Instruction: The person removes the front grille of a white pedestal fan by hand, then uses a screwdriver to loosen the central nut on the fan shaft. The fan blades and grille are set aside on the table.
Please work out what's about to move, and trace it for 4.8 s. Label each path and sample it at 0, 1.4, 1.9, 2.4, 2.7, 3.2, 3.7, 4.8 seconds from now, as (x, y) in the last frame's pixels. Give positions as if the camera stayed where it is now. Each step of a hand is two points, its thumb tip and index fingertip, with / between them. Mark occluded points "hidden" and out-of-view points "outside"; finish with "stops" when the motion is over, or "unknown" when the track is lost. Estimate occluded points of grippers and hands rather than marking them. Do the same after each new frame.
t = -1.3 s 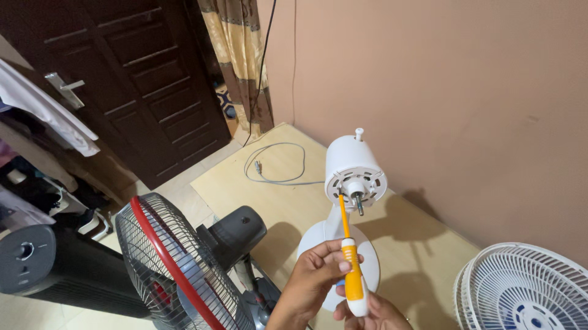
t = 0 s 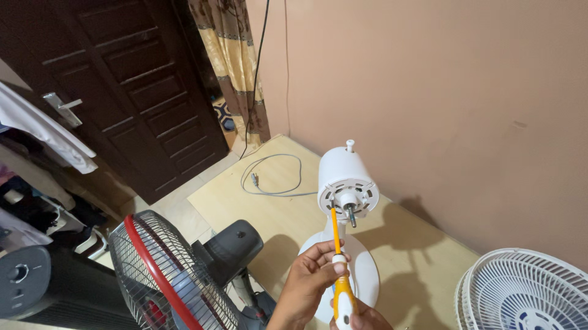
left hand: (340, 266)/(341, 247) (335, 266)/(339, 240) (337, 263)/(339, 238) (338, 259)/(342, 235) (341, 259)/(343, 234) (343, 263)/(343, 240) stops

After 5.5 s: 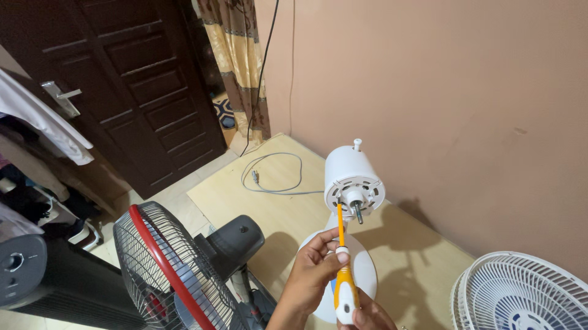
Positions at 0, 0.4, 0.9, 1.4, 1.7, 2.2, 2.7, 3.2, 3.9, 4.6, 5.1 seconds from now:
orange and white screwdriver: (344, 260) (345, 259) (349, 260) (345, 261) (345, 262) (346, 262) (344, 263) (348, 264) (345, 264) (344, 272) (351, 264)
left hand: (344, 255)/(343, 231) (342, 253)/(341, 227) (342, 256)/(342, 227) (340, 255)/(341, 224) (348, 256)/(337, 221) (346, 258)/(337, 222) (339, 257)/(337, 221) (344, 256)/(337, 218) (349, 241)/(336, 203) (337, 217)/(336, 200) (335, 209)/(336, 199)
right hand: (357, 306)/(336, 290) (363, 306)/(338, 288) (368, 307)/(335, 294) (359, 301)/(332, 292) (362, 317)/(337, 284) (359, 311)/(335, 297) (364, 306)/(332, 295) (366, 309)/(333, 293) (366, 309)/(336, 287) (361, 320)/(343, 299) (364, 309)/(347, 292)

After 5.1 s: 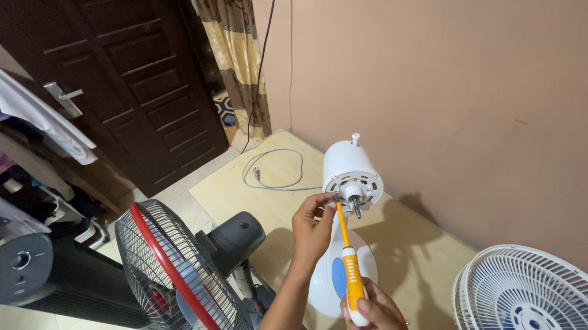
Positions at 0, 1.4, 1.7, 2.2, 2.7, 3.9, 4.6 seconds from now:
orange and white screwdriver: (350, 259) (354, 258) (355, 258) (352, 258) (354, 261) (466, 321) outside
small metal screw: (336, 195) (336, 196) (335, 197) (336, 197) (337, 197) hidden (414, 326)
left hand: (333, 205)/(334, 196) (333, 206)/(333, 197) (334, 207)/(333, 197) (331, 207)/(333, 197) (335, 204)/(335, 199) (372, 276)/(372, 273) (410, 328)/(409, 328)
right hand: (363, 304)/(347, 288) (376, 298)/(349, 283) (389, 281)/(346, 278) (360, 297)/(350, 277) (354, 299)/(354, 280) outside outside

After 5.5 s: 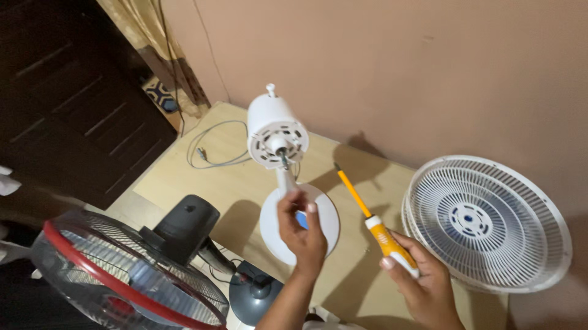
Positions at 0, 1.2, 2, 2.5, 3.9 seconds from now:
orange and white screwdriver: (375, 225) (293, 186) (293, 172) (293, 170) (298, 176)
left hand: (313, 204)/(302, 193) (279, 164)/(267, 146) (274, 163)/(266, 146) (282, 174)/(281, 159) (298, 183)/(317, 168)
right hand: (386, 263)/(388, 237) (300, 219)/(311, 194) (297, 195)/(312, 184) (313, 208)/(301, 176) (313, 227)/(338, 189)

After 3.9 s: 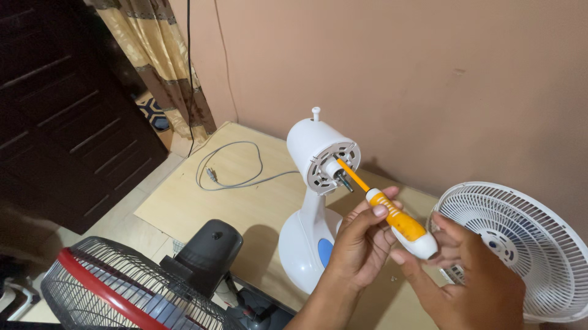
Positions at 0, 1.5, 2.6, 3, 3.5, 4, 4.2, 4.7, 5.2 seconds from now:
left hand: (381, 208)/(394, 193) (384, 215)/(384, 182) (383, 216)/(376, 187) (389, 213)/(374, 187) (388, 218)/(374, 186) (386, 221)/(373, 185) (387, 215)/(369, 190) (383, 219)/(362, 194) (376, 199)/(328, 166)
right hand: (400, 256)/(433, 217) (401, 250)/(430, 222) (401, 252)/(435, 220) (405, 253)/(428, 223) (404, 253)/(431, 223) (403, 250)/(433, 220) (400, 249)/(428, 222) (400, 246)/(423, 221) (408, 246)/(415, 223)

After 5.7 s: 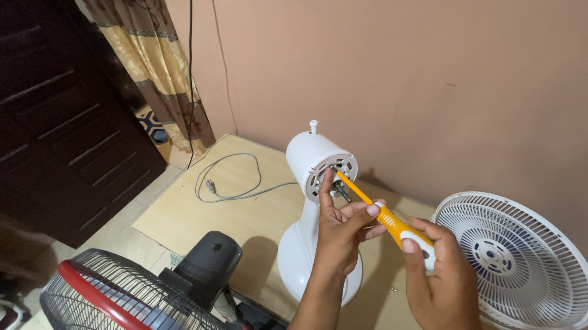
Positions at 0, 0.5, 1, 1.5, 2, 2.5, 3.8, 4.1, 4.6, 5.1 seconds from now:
orange and white screwdriver: (380, 213) (382, 213) (383, 212) (381, 213) (384, 210) (389, 215) (583, 289) (553, 285) (533, 265) (515, 259)
small metal screw: (332, 168) (332, 169) (332, 167) (332, 167) (332, 168) (335, 172) (402, 296) (402, 294) (404, 293) (408, 293)
left hand: (373, 207)/(329, 174) (375, 208)/(328, 174) (373, 208)/(327, 172) (372, 206)/(329, 171) (371, 202)/(329, 172) (367, 203)/(333, 173) (397, 294)/(394, 291) (394, 296)/(397, 293) (395, 294)/(400, 290) (402, 294)/(402, 291)
right hand: (403, 245)/(417, 223) (397, 251)/(428, 218) (401, 250)/(408, 226) (395, 247)/(405, 224) (414, 245)/(400, 225) (418, 247)/(406, 235) outside (576, 327)/outside (556, 302)/(570, 287) (538, 293)/(549, 276)

